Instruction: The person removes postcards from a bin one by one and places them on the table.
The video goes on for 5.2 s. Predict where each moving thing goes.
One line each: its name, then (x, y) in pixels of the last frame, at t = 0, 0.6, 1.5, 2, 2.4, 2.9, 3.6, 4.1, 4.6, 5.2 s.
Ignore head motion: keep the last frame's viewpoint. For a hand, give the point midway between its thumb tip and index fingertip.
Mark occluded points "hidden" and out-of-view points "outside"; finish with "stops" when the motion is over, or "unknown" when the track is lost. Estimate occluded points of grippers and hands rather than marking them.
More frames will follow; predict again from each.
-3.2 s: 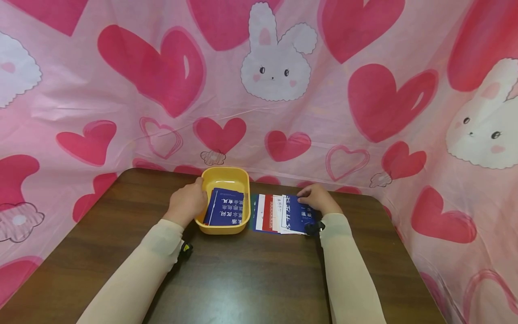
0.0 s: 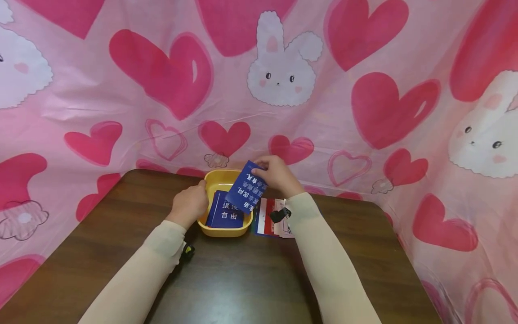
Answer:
blue postcard with several rows of text: (248, 187) (286, 193) (314, 211) (316, 214) (312, 217) (310, 218) (308, 218) (312, 216) stops
right hand: (251, 169) (291, 175) (311, 190) (310, 194) (305, 200) (305, 206) (302, 200) (281, 187) (227, 186) (223, 203)

